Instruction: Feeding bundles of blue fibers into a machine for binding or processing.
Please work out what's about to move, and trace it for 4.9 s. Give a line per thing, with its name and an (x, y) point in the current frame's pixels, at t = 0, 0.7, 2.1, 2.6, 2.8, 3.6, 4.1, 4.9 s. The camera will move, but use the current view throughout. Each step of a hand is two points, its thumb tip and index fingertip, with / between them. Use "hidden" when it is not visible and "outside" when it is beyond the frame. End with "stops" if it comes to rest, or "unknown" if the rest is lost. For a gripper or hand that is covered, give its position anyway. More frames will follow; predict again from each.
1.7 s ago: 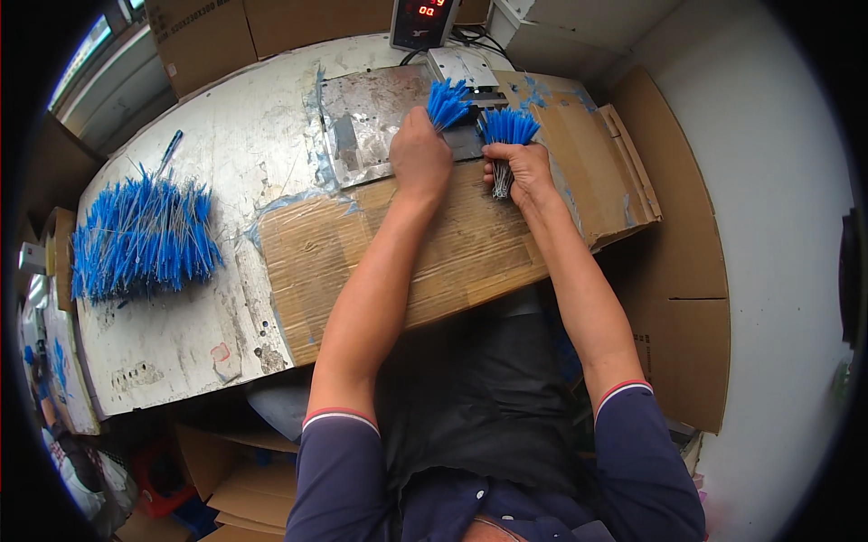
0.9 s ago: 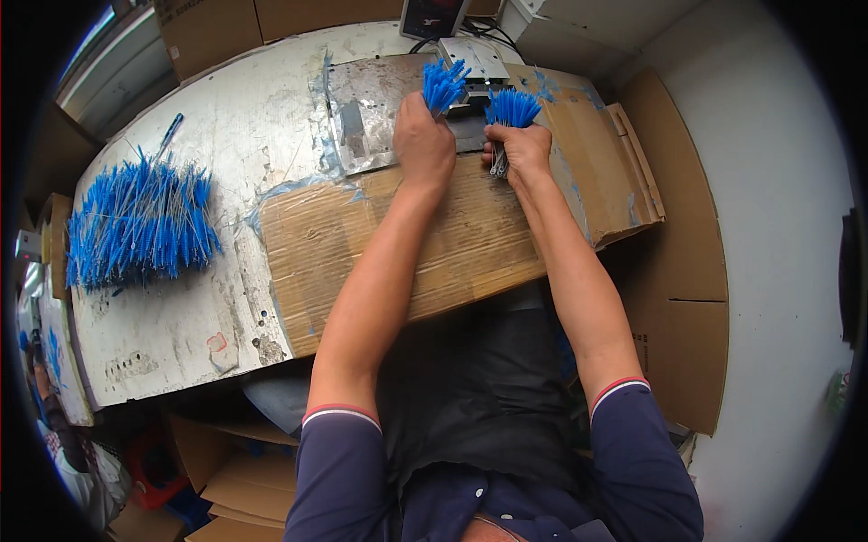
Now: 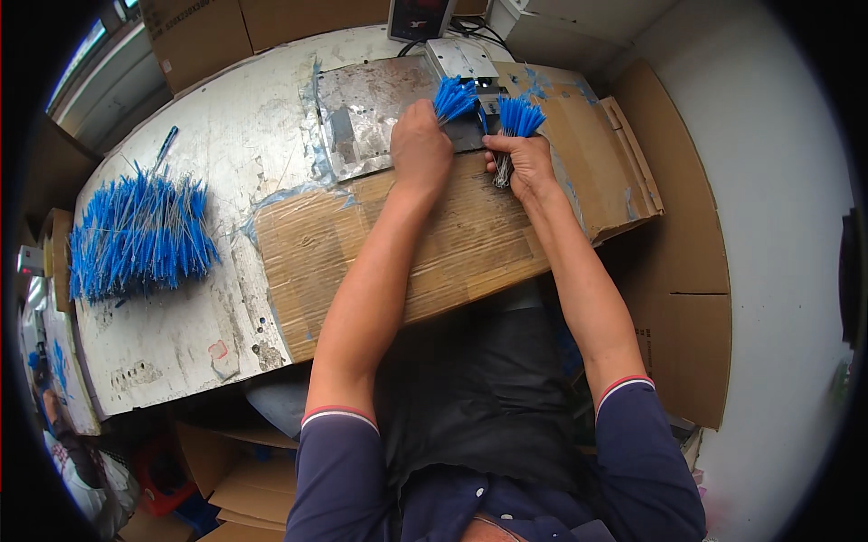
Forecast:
bundle of blue-tipped fibers: (452, 103) (433, 96) (457, 110) (432, 95) (433, 94) (452, 104) (460, 109) (431, 91)
left hand: (433, 120)/(432, 112) (420, 121)/(417, 114) (433, 130)/(434, 118) (424, 118)/(419, 114) (423, 119)/(418, 112) (433, 127)/(431, 115) (437, 128)/(435, 115) (421, 116)/(414, 106)

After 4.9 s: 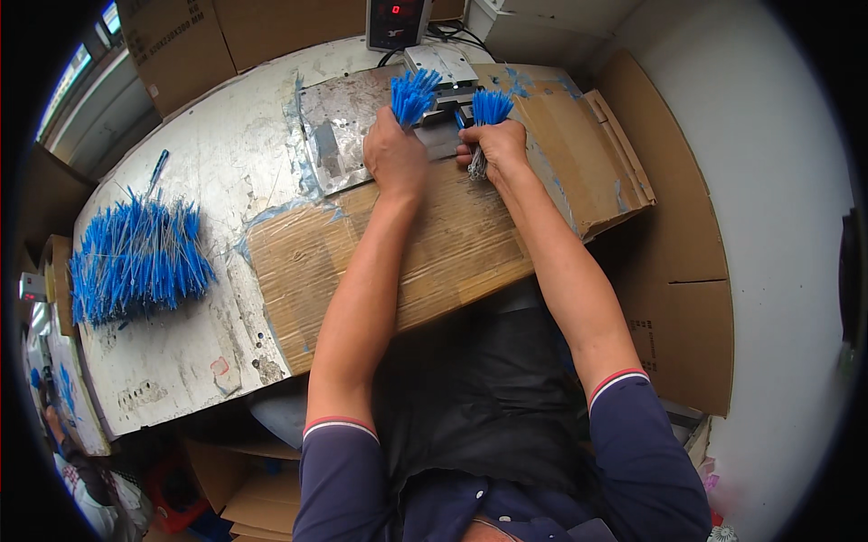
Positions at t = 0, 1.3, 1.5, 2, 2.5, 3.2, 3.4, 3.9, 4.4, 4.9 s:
bundle of blue-tipped fibers: (411, 99) (440, 117) (431, 106) (434, 103) (400, 97) (407, 97) (422, 103) (438, 109) (438, 111) (409, 99)
bundle of blue-tipped fibers: (488, 121) (491, 132) (499, 131) (479, 141) (492, 125) (494, 124) (491, 125) (495, 132) (494, 133) (491, 123)
left hand: (403, 125)/(395, 115) (418, 136)/(418, 123) (414, 131)/(412, 122) (437, 118)/(434, 109) (405, 112)/(403, 112) (407, 116)/(398, 111) (414, 125)/(406, 115) (420, 133)/(415, 117) (417, 133)/(416, 117) (405, 122)/(396, 113)
right hand: (462, 132)/(467, 134) (469, 138)/(473, 132) (471, 139)/(475, 134) (456, 149)/(458, 143) (466, 135)/(471, 136) (465, 127)/(470, 131) (466, 125)/(470, 130) (468, 135)/(473, 132) (468, 136)/(472, 135) (461, 130)/(470, 131)

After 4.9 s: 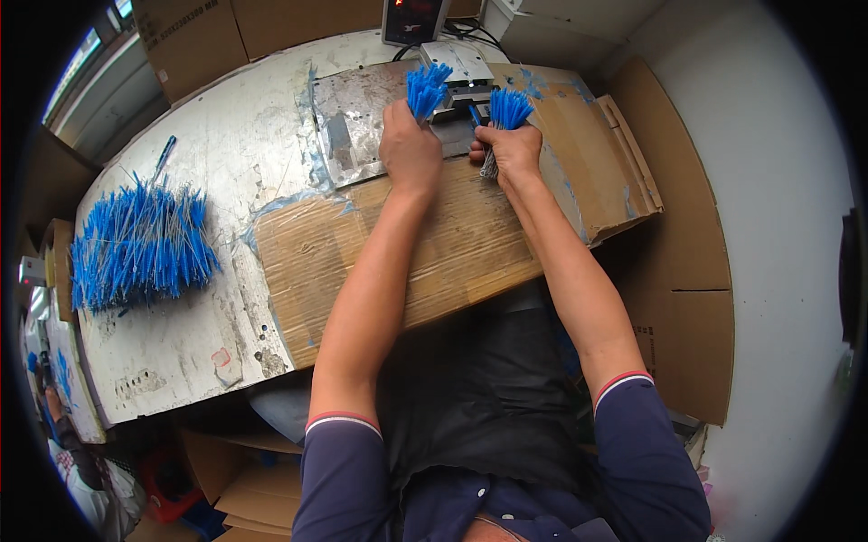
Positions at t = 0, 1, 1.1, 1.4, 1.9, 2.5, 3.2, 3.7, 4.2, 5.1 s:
bundle of blue-tipped fibers: (425, 95) (445, 105) (446, 105) (453, 109) (436, 106) (448, 124) (450, 126) (417, 106) (394, 99) (438, 109)
left hand: (419, 118)/(411, 108) (427, 126)/(424, 116) (427, 127)/(426, 117) (430, 132)/(431, 115) (437, 121)/(427, 119) (459, 139)/(449, 144) (464, 149)/(459, 149) (439, 123)/(437, 131) (409, 105)/(406, 111) (429, 131)/(422, 120)
right hand: (476, 128)/(485, 130) (480, 126)/(485, 128) (482, 126)/(487, 127) (481, 129)/(489, 128) (498, 125)/(498, 125) (491, 132)/(490, 132) (478, 142)/(478, 138) (484, 137)/(486, 133) (476, 137)/(484, 136) (480, 122)/(482, 128)

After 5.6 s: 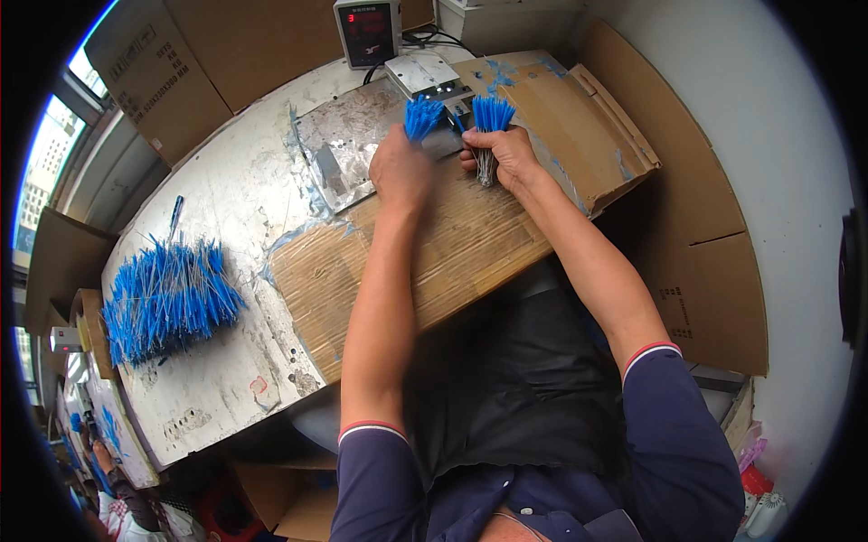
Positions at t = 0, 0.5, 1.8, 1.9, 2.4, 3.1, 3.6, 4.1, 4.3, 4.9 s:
bundle of blue-tipped fibers: (420, 121) (376, 117) (408, 117) (410, 117) (403, 114) (397, 114) (414, 114) (424, 120) (417, 118) (393, 115)
left hand: (412, 146)/(406, 136) (384, 143)/(377, 138) (403, 139)/(397, 133) (405, 138)/(398, 133) (399, 141)/(392, 135) (394, 139)/(388, 132) (405, 140)/(396, 133) (411, 142)/(407, 133) (403, 143)/(400, 137) (385, 142)/(383, 139)

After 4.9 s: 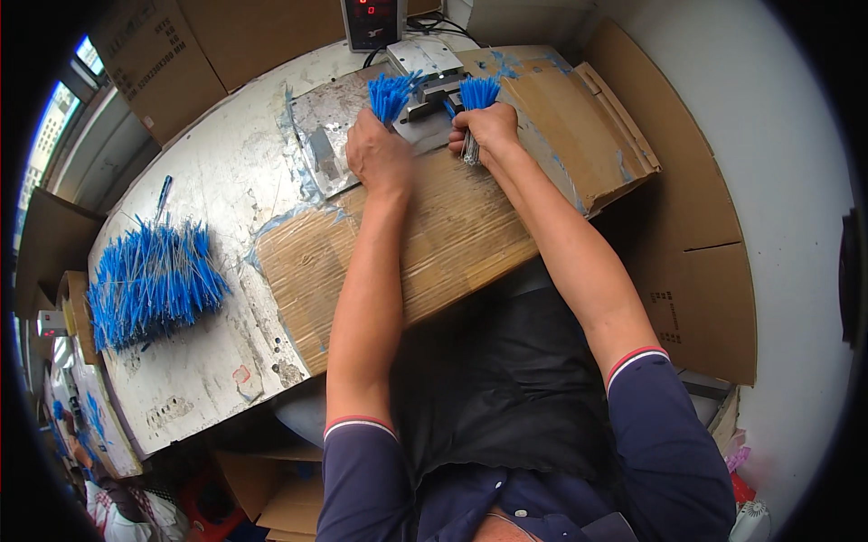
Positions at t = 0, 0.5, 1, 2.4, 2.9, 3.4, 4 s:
bundle of blue-tipped fibers: (389, 100) (409, 102) (416, 105) (386, 100) (374, 101) (413, 100) (425, 105)
left hand: (380, 128)/(378, 125) (394, 129)/(390, 121) (398, 132)/(397, 122) (395, 116)/(389, 112) (386, 118)/(381, 112) (401, 124)/(399, 118) (405, 129)/(406, 123)

